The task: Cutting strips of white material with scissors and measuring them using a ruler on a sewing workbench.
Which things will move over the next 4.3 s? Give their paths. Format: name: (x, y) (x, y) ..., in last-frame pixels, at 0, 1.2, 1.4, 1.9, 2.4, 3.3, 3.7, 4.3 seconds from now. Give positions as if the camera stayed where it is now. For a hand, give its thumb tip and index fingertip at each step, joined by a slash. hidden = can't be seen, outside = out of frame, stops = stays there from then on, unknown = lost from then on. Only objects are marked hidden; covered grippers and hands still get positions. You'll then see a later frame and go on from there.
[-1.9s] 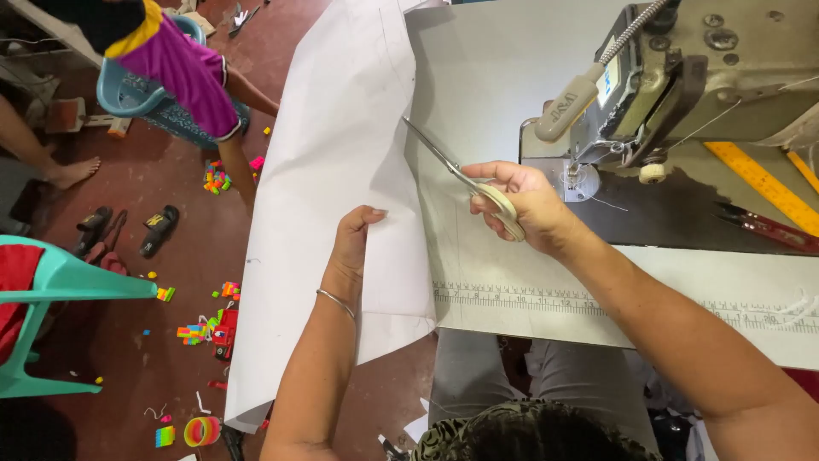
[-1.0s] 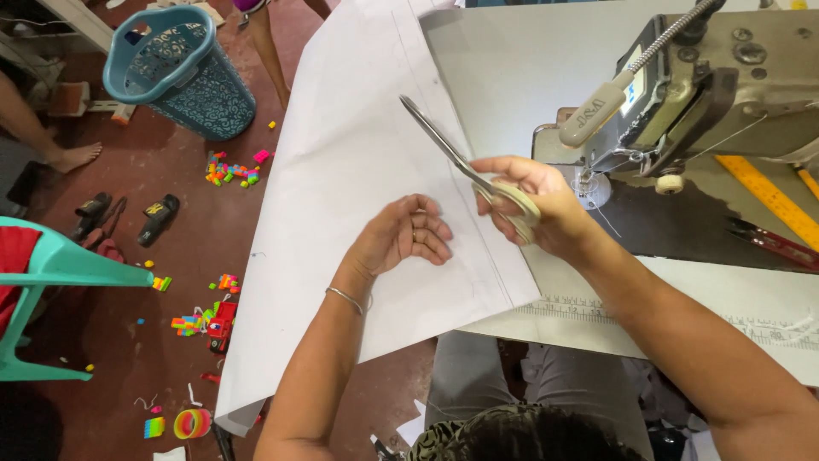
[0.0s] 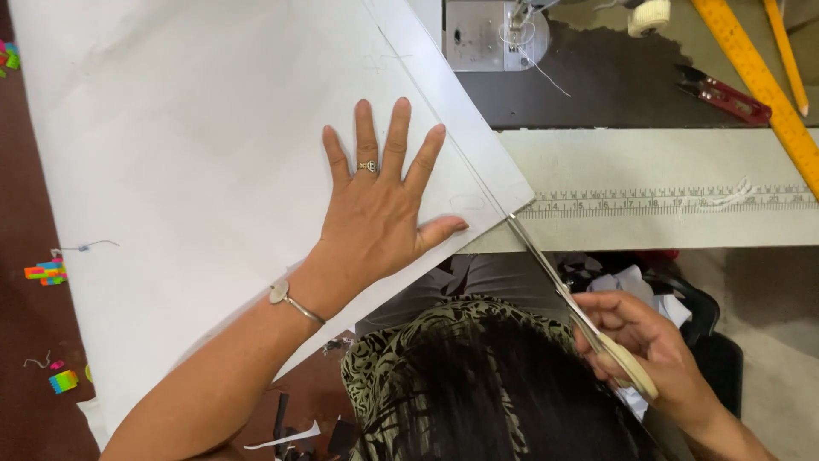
scissors with cream handles: (573, 305) (544, 287) (546, 287) (544, 284) (545, 287) (547, 290) stops
left hand: (468, 226)/(441, 126) (467, 243)/(443, 143) stops
right hand: (592, 358)/(572, 303) (557, 339)/(541, 284) (556, 336)/(541, 287) (558, 334)/(540, 284) (558, 339)/(541, 285) (558, 340)/(541, 287) (558, 344)/(542, 289) (558, 348)/(541, 290)

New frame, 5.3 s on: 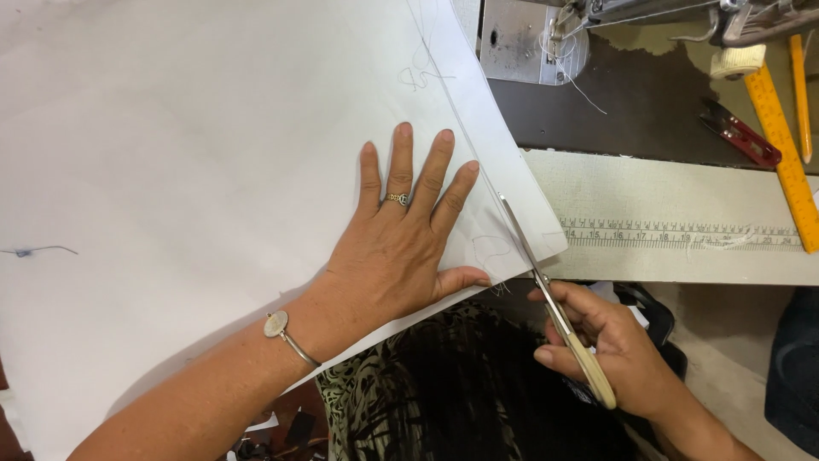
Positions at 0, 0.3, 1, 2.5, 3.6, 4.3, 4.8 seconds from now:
scissors with cream handles: (550, 301) (551, 303) (561, 342) (541, 319) (543, 305) (532, 288) (531, 286)
large white pattern sheet: (250, 199) (249, 199) (264, 213) (252, 175) stops
left hand: (490, 284)/(474, 164) (488, 284)/(475, 164) (497, 319)/(489, 210) (471, 195)/(459, 75) (469, 197)/(461, 74) (470, 201)/(457, 74) (470, 203)/(443, 68)
right hand: (537, 355)/(528, 297) (542, 355)/(528, 304) (557, 393)/(539, 347) (526, 369)/(520, 304) (531, 354)/(516, 295) (513, 338)/(506, 281) (515, 335)/(502, 283)

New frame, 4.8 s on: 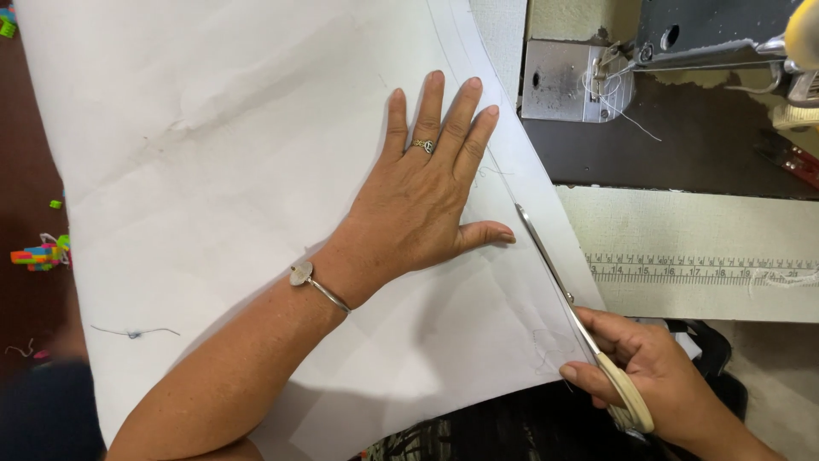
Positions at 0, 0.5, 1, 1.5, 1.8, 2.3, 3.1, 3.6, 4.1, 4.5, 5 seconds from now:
scissors with cream handles: (578, 320) (565, 302) (565, 302) (563, 284) (561, 280) (552, 263) (544, 246) (530, 221) (527, 214) (522, 205) (514, 181)
left hand: (517, 240)/(490, 111) (515, 239)/(487, 108) (449, 84)/outside (452, 85)/outside (452, 85)/outside stops
right hand: (563, 372)/(547, 315) (552, 354)/(542, 295) (548, 355)/(545, 294) (547, 336)/(535, 277) (540, 332)/(528, 280) (538, 315)/(527, 262) (528, 293)/(514, 247) (507, 267)/(492, 231) (507, 262)/(497, 226) (505, 248)/(491, 217) (490, 221)/(482, 201)

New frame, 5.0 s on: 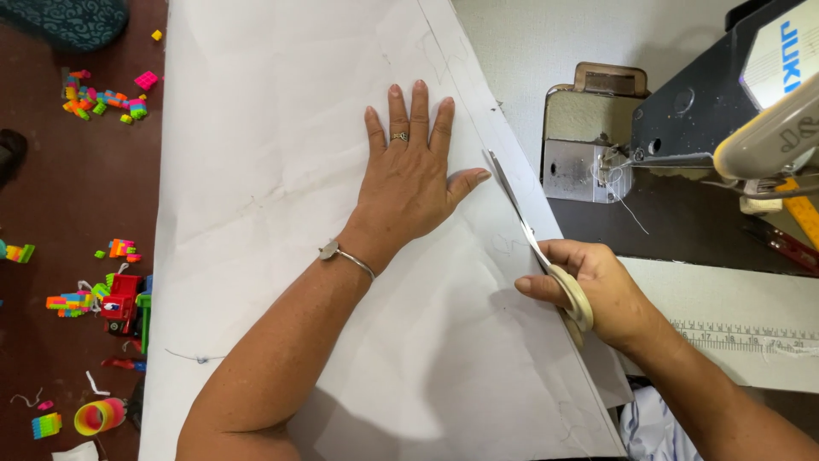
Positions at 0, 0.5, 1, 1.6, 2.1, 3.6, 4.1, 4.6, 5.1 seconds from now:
scissors with cream handles: (536, 250) (541, 252) (528, 228) (527, 222) (527, 226) (515, 201) (511, 266) (503, 257) (501, 244)
left hand: (484, 173)/(447, 100) (485, 174)/(448, 99) (487, 175)/(449, 98) (488, 174)/(448, 99) (487, 175)/(447, 101) (489, 178)/(444, 102) (472, 242)/(438, 173) (429, 134)/(411, 78) (430, 134)/(410, 79)
right hand: (518, 282)/(509, 266) (528, 292)/(516, 267) (509, 261)/(505, 250) (507, 257)/(499, 245) (511, 263)/(500, 247) (501, 236)/(501, 232) (512, 307)/(495, 277) (482, 287)/(507, 292) (478, 271)/(513, 276)

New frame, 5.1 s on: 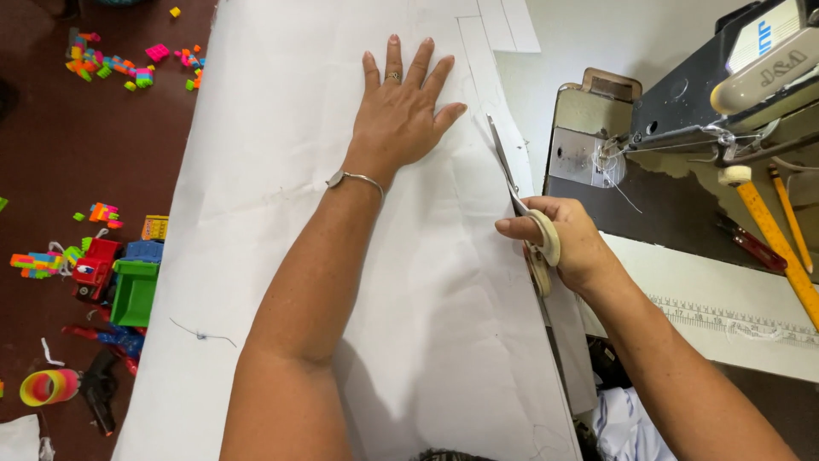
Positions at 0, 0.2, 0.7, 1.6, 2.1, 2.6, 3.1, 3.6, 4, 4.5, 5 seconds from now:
scissors with cream handles: (518, 205) (519, 205) (516, 206) (513, 191) (509, 181) (509, 173) (506, 167) (504, 167) (503, 170) (503, 175) (500, 156)
right hand: (495, 228)/(526, 235) (496, 229)/(533, 235) (501, 237)/(518, 243) (491, 216)/(514, 219) (486, 199)/(510, 207) (489, 188)/(538, 199) (494, 181)/(531, 195) (487, 184)/(533, 194) (487, 191)/(536, 196) (486, 202)/(501, 207) (476, 176)/(522, 181)

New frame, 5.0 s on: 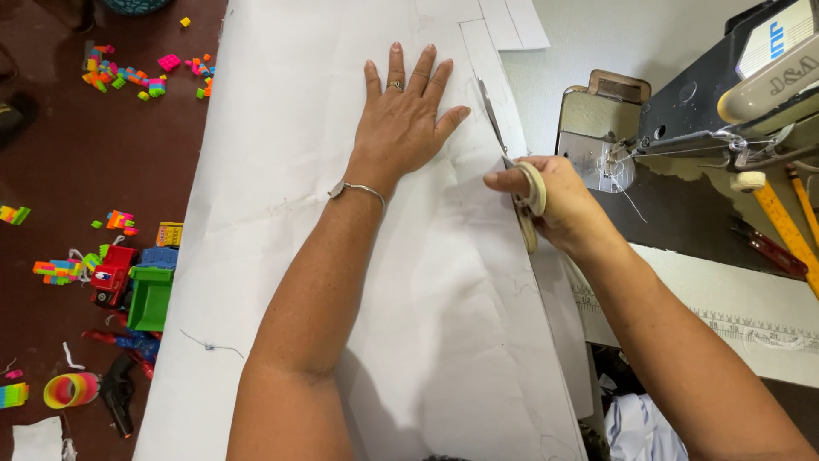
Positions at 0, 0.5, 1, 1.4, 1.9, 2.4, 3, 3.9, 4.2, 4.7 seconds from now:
scissors with cream handles: (507, 161) (502, 146) (501, 142) (498, 141) (499, 144) (499, 149) (489, 126) (485, 121) (484, 122) (480, 108)
right hand: (482, 182)/(529, 186) (485, 161)/(531, 169) (484, 158)/(530, 168) (486, 155)/(510, 168) (482, 168)/(526, 172) (484, 181)/(516, 181) (465, 145)/(514, 150) (467, 145)/(496, 146) (466, 149)/(498, 149) (461, 125)/(494, 131)

